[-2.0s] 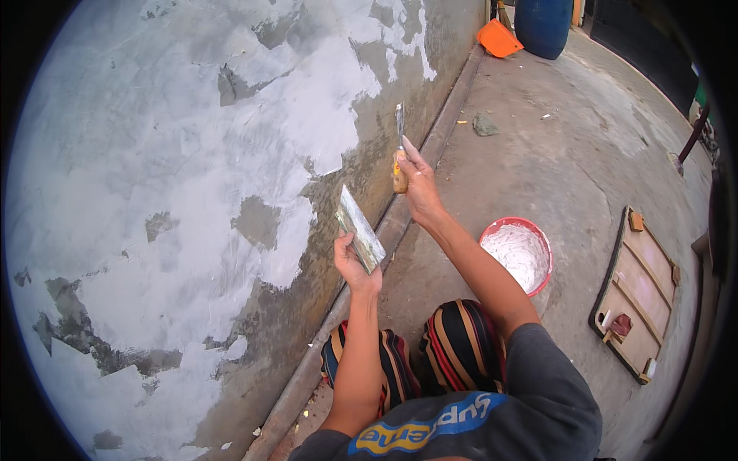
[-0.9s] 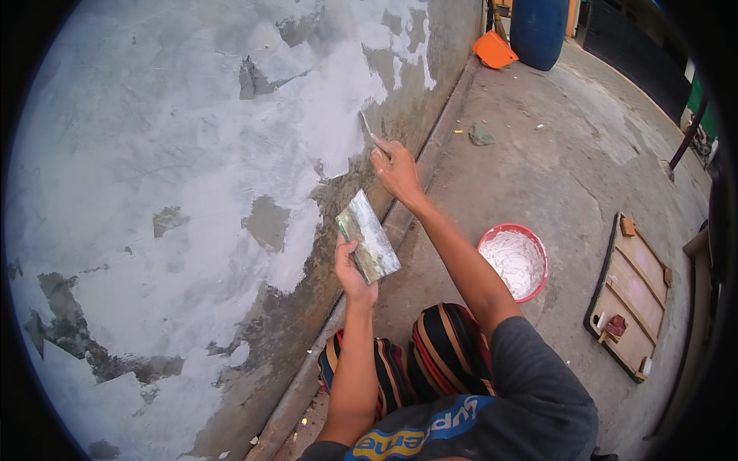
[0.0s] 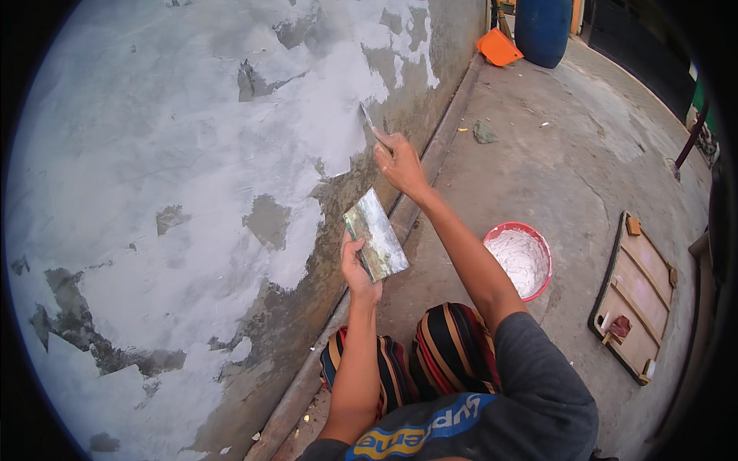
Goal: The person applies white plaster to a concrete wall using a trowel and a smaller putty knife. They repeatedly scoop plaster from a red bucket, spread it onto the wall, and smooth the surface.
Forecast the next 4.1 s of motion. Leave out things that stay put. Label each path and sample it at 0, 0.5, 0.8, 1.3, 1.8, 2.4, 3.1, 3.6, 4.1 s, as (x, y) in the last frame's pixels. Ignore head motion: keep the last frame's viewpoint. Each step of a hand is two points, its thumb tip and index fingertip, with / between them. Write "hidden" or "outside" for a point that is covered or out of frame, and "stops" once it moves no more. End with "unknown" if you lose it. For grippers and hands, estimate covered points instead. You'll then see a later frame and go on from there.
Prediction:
putty knife with wooden handle: (376, 131) (360, 149) (386, 134) (391, 136) (381, 143) (393, 129) (366, 137) (377, 134) (377, 123)
right hand: (378, 147)/(376, 127) (354, 169)/(358, 146) (387, 157)/(383, 136) (394, 153)/(389, 133) (384, 159)/(381, 137) (393, 143)/(390, 122) (366, 160)/(365, 136) (385, 155)/(377, 132) (377, 143)/(374, 120)

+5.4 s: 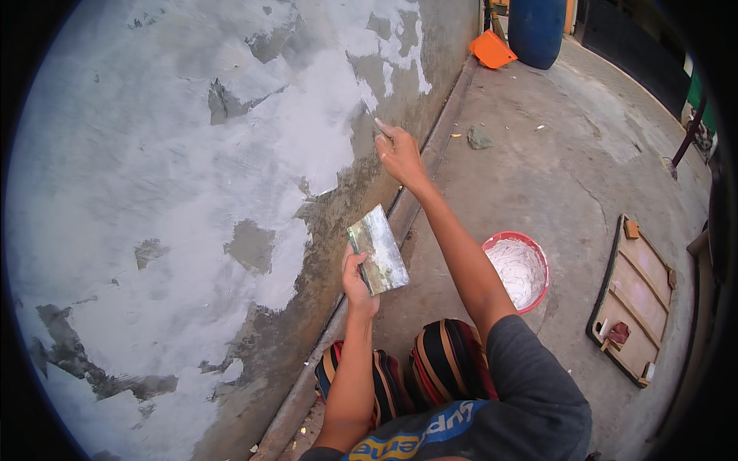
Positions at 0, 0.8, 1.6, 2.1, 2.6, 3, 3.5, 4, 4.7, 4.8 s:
putty knife with wooden handle: (379, 127) (367, 136) (384, 128) (374, 131) (382, 128) (381, 133) (420, 203) (431, 238) (440, 265) (448, 277)
wide rectangular metal plastering scraper: (378, 250) (376, 249) (373, 250) (375, 252) (381, 250) (377, 248) (375, 245) (391, 247) stops
left hand: (361, 253)/(362, 230) (358, 253)/(360, 229) (355, 255)/(356, 229) (356, 256)/(359, 231) (363, 253)/(364, 229) (361, 253)/(362, 228) (356, 249)/(360, 234) (380, 247)/(385, 248) stops
right hand: (377, 139)/(378, 119) (363, 153)/(365, 131) (379, 142)/(381, 122) (372, 150)/(373, 127) (379, 145)/(377, 121) (380, 147)/(378, 124) (429, 207)/(415, 197) (448, 253)/(431, 239) (448, 258)/(448, 275) (456, 267)/(458, 283)

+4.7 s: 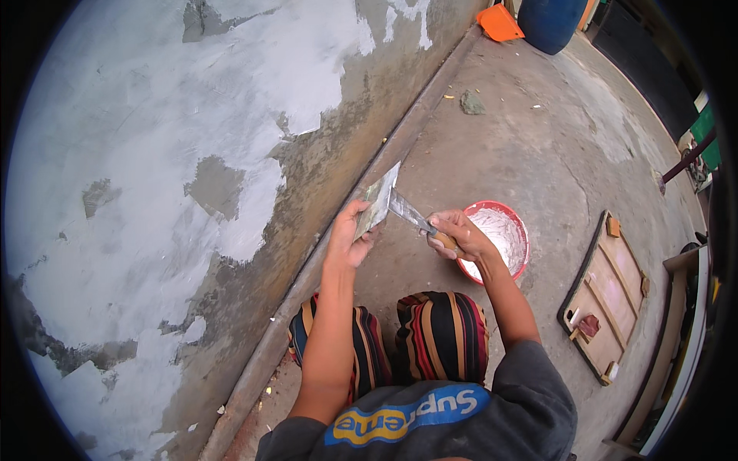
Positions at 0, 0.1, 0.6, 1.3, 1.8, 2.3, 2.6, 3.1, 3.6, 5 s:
putty knife with wooden handle: (424, 226) (431, 240) (439, 238) (465, 196) (451, 203) (450, 226) (451, 203) (389, 93) (384, 41) (431, 207)
wide rectangular metal plastering scraper: (377, 202) (374, 200) (380, 205) (389, 208) (388, 212) (383, 214) (384, 212) (326, 200) (328, 201) (362, 204)
left hand: (367, 201)/(372, 204) (363, 200)/(368, 202) (364, 200)/(370, 199) (372, 204)/(375, 186) (371, 199)/(371, 182) (367, 204)/(370, 190) (364, 202)/(366, 188) (300, 204)/(284, 204) (302, 203)/(297, 194) (347, 199)/(354, 189)
right hand: (435, 219)/(432, 238) (441, 231)/(441, 247) (445, 231)/(442, 246) (466, 208)/(467, 194) (456, 215)/(453, 197) (459, 234)/(451, 218) (461, 210)/(451, 198) (388, 101)/(393, 87) (375, 49)/(384, 37) (446, 218)/(435, 203)

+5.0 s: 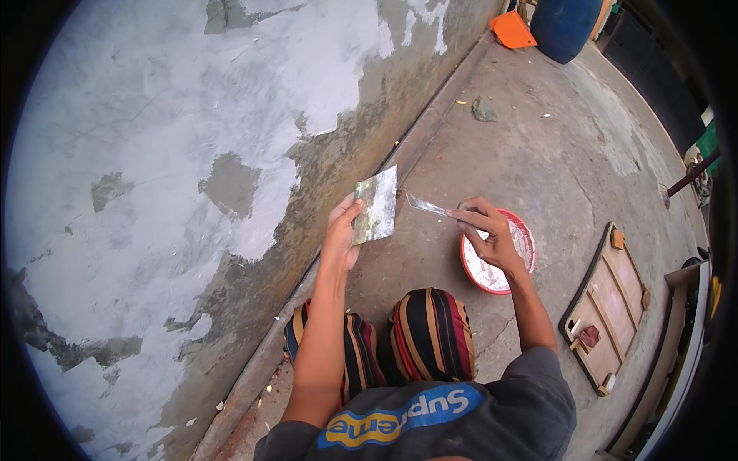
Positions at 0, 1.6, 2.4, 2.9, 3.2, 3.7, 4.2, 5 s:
putty knife with wooden handle: (444, 212) (437, 247) (371, 157) (337, 153) (367, 142) (357, 147) (360, 146) (374, 202)
wide rectangular metal plastering scraper: (375, 206) (389, 243) (350, 250) (348, 258) (347, 250) (352, 250) (352, 250) (359, 200)
left hand: (360, 200)/(367, 190) (376, 224)/(371, 213) (340, 239)/(329, 220) (335, 239)/(323, 220) (336, 239)/(326, 220) (340, 239)/(329, 217) (342, 240)/(332, 218) (349, 202)/(369, 207)
right hand: (459, 224)/(449, 209) (445, 244)/(437, 243) (371, 173)/(369, 155) (330, 180)/(336, 151) (368, 159)/(370, 138) (347, 167)/(359, 145) (347, 165)/(357, 143) (375, 229)/(382, 205)

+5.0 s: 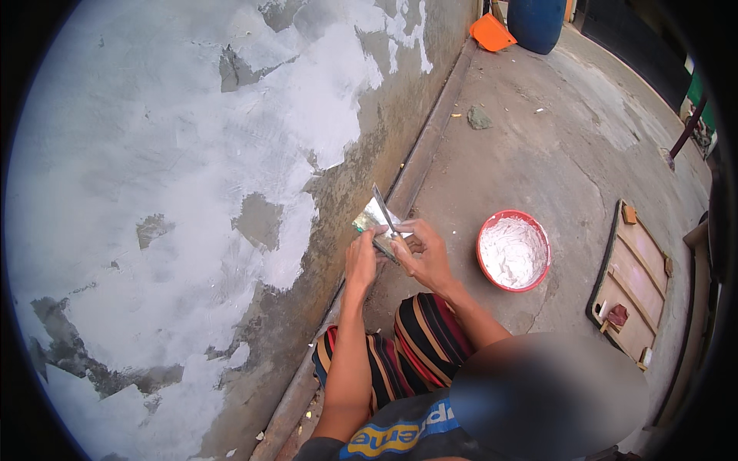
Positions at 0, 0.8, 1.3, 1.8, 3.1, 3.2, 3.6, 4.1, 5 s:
putty knife with wooden handle: (390, 222) (423, 231) (393, 241) (400, 232) (450, 290) (445, 279) (463, 261) (466, 256) (459, 241)
wide rectangular metal plastering scraper: (376, 224) (425, 206) (397, 88) (312, 97) (276, 229) (266, 178) (255, 361) (250, 365) (229, 401)
left hand: (367, 226)/(386, 229) (422, 222)/(433, 227) (382, 232)/(396, 233) (394, 224)/(407, 225) (437, 266)/(446, 272) (447, 268)/(456, 270) (469, 253)/(475, 260) (473, 249)/(479, 258) (468, 235)/(473, 242)
right hand: (394, 247)/(398, 224) (429, 248)/(428, 212) (401, 102)/(401, 119) (315, 117)/(311, 87) (300, 242)/(260, 219) (281, 208)/(244, 169) (277, 350)/(234, 356) (271, 353)/(227, 362) (245, 391)/(204, 402)

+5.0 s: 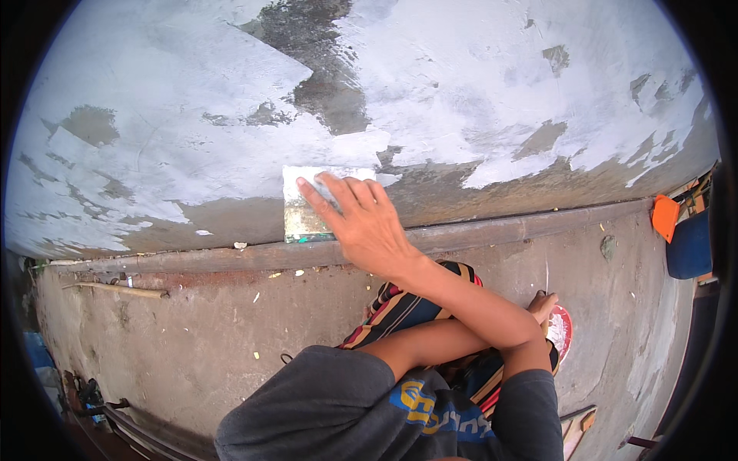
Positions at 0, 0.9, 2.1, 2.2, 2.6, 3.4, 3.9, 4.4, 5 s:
putty knife with wooden handle: (547, 293) (551, 277) hidden hidden hidden hidden (532, 246) (591, 242) (588, 224)
wide rectangular metal plastering scraper: (325, 204) (309, 51) hidden hidden outside (234, 246) (632, 204) (623, 209) (602, 249)
left hand: (556, 296)/(550, 304) (563, 276)/(558, 292) (558, 267)/(559, 283) (556, 268)/(557, 283) (544, 270)/(548, 285) (535, 276)/(535, 278) (543, 251)/(535, 229) (616, 230)/(597, 205) (604, 244)/(594, 244)
right hand: (347, 212)/(304, 180) (360, 83)/(285, 2) unknown

